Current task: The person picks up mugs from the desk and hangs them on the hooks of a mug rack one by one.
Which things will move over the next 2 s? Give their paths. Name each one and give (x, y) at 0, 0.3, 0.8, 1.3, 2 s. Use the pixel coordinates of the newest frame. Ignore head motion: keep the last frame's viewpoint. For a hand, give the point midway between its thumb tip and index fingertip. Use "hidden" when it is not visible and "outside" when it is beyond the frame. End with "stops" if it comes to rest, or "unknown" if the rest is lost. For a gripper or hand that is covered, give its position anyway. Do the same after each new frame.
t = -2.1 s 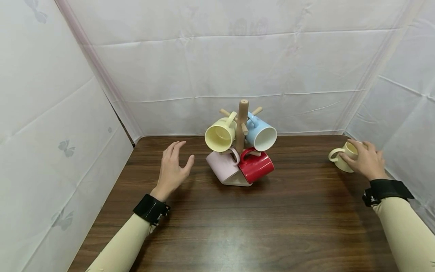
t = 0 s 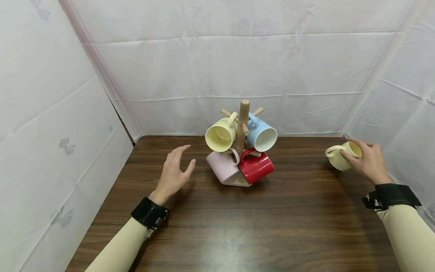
pale yellow mug: (344, 156) (336, 149) (323, 146) (312, 148) (287, 158)
left hand: (187, 154) (188, 154) (190, 153) (198, 154) (220, 166)
right hand: (342, 145) (335, 140) (326, 138) (320, 142) (294, 151)

